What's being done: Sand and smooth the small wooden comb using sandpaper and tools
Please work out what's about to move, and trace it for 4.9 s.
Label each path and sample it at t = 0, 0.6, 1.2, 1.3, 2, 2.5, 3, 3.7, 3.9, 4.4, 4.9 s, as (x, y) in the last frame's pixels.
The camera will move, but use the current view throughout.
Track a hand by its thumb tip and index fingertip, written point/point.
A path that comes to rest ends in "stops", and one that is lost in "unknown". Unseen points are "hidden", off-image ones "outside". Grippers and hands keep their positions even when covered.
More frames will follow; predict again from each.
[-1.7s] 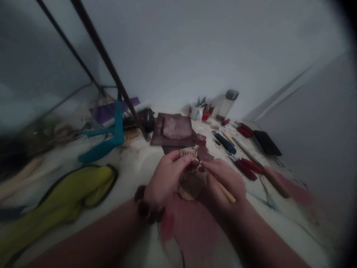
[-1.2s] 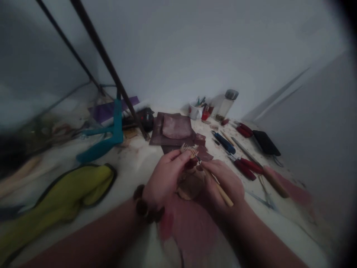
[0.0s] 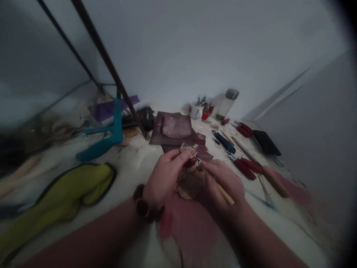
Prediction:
wooden-handled carving tool: (218, 185) (226, 173) (218, 188) (217, 187) (217, 184) (222, 163) (227, 170) (229, 176) (228, 175) (226, 180) (223, 182)
left hand: (193, 151)/(195, 156) (192, 152)/(194, 159) (189, 148)/(194, 151) (190, 148)/(194, 151) (190, 148)/(195, 149) (192, 150)/(197, 152) (193, 151)/(198, 153) (198, 160)/(200, 163) (199, 159)/(201, 166) (197, 159)/(202, 158) (196, 159)/(201, 156)
right hand: (208, 179)/(201, 165) (215, 167)/(212, 154) (207, 182)/(199, 167) (208, 182)/(199, 167) (208, 182)/(202, 165) (217, 160)/(209, 156) (216, 163)/(211, 159) (215, 165)/(210, 159) (216, 165)/(210, 161) (211, 170)/(206, 164) (208, 172)/(201, 164)

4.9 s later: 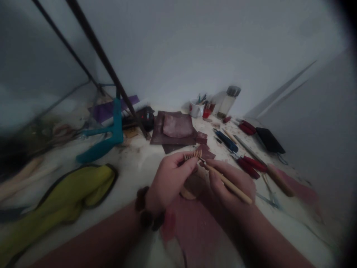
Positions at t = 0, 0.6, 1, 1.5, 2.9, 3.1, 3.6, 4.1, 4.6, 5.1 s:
wooden-handled carving tool: (226, 182) (225, 184) (226, 185) (225, 185) (231, 177) (228, 179) (230, 175) (232, 176) (227, 182) (230, 171)
left hand: (198, 159)/(203, 156) (197, 160)/(203, 158) (197, 160)/(203, 159) (197, 160)/(203, 158) (198, 155)/(202, 164) (198, 156)/(202, 164) (198, 156)/(202, 160) (198, 155)/(201, 163) (197, 156)/(200, 158) (199, 155)/(203, 150)
right hand: (210, 172)/(203, 164) (209, 175)/(203, 166) (212, 177)/(204, 167) (211, 176)/(204, 168) (215, 167)/(210, 162) (212, 169)/(208, 162) (215, 164)/(209, 162) (216, 165)/(212, 161) (213, 171)/(207, 164) (216, 162)/(211, 159)

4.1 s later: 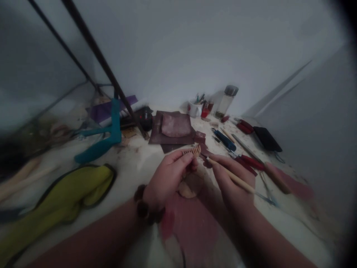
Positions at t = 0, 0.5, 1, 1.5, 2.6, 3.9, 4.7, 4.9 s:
small wooden comb: (191, 150) (191, 151) (192, 151) (192, 152) (189, 150) (193, 157) (191, 150) (193, 149)
wooden-handled carving tool: (229, 174) (224, 180) (227, 169) (225, 182) (217, 192) (220, 188) (217, 194) (219, 193)
left hand: (195, 154)/(199, 161) (195, 155)/(198, 157) (197, 154)/(201, 149) (197, 155)/(200, 148) (193, 153)/(194, 150) (193, 159)/(197, 155) (191, 155)/(191, 151) (189, 155)/(192, 150)
right hand: (214, 163)/(210, 160) (210, 169)/(204, 162) (213, 161)/(208, 158) (209, 172)/(205, 164) (201, 183)/(197, 170) (210, 177)/(199, 171) (204, 184)/(193, 167) (206, 181)/(196, 164)

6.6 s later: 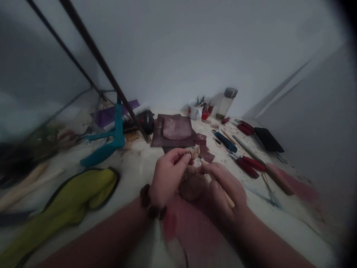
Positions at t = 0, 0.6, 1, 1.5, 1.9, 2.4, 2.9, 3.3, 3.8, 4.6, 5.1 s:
small wooden comb: (192, 152) (195, 153) (193, 152) (182, 142) (175, 142) (165, 167) (205, 246) outside hidden hidden hidden
wooden-handled carving tool: (223, 192) (220, 187) (218, 189) (217, 157) (224, 153) (230, 163) (244, 187) stops
left hand: (191, 155)/(192, 154) (194, 157)/(196, 151) (193, 158)/(194, 152) (183, 144)/(183, 142) (177, 143)/(177, 141) (165, 171)/(169, 168) outside/(206, 232) unknown
right hand: (213, 184)/(201, 172) (209, 176)/(199, 164) (207, 179)/(201, 162) (205, 159)/(206, 147) (223, 156)/(217, 146) (208, 163)/(206, 160) (236, 231)/(222, 236) outside unknown

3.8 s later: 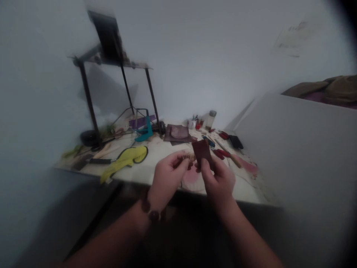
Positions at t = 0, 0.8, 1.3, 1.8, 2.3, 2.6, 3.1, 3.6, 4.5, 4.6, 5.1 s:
small wooden comb: (187, 157) (188, 162) (185, 160) (173, 150) (178, 154) (187, 160) (186, 158) (187, 160) (185, 166) (184, 169) (183, 169)
small dark red sandpaper piece: (202, 153) (196, 155) (190, 159) (195, 167) (197, 157) (190, 163) (190, 164) (189, 165) (197, 168) (194, 167) (194, 172)
left hand: (190, 159)/(191, 157) (189, 167)/(194, 160) (184, 165)/(190, 158) (174, 151)/(176, 152) (181, 156)/(184, 160) (187, 161)/(191, 162) (188, 158)/(190, 160) (190, 160)/(192, 161) (191, 166)/(192, 162) (194, 171)/(197, 166) (189, 167)/(190, 172)
right hand: (205, 161)/(199, 163) (200, 162)/(195, 161) (196, 165)/(191, 170) (199, 173)/(196, 181) (202, 163)/(200, 160) (190, 167)/(192, 171) (194, 163)/(186, 160) (194, 162)/(184, 160) (196, 169)/(198, 171) (196, 169)/(197, 173) (191, 175)/(190, 185)

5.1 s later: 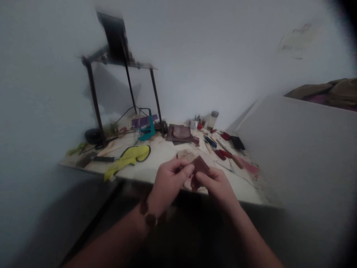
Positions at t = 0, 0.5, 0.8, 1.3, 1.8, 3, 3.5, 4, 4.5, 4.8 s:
small dark red sandpaper piece: (200, 170) (202, 170) (210, 164) (208, 164) (205, 163) (201, 168) (202, 169) (202, 168) stops
left hand: (193, 166)/(194, 171) (195, 169)/(199, 170) (194, 166)/(190, 150) (194, 167)/(199, 165) (191, 168)/(195, 166) (189, 169)/(193, 166) (185, 164)/(188, 165) (187, 166)/(189, 168) (189, 170)/(193, 166) (189, 171)/(194, 167)
right hand: (194, 174)/(194, 183) (197, 171)/(199, 186) (204, 168)/(201, 183) (203, 168)/(197, 174) (200, 166)/(195, 170) (199, 170)/(196, 180) (200, 171)/(199, 184) (199, 169)/(196, 178) (197, 170)/(195, 175) (196, 169)/(194, 174)

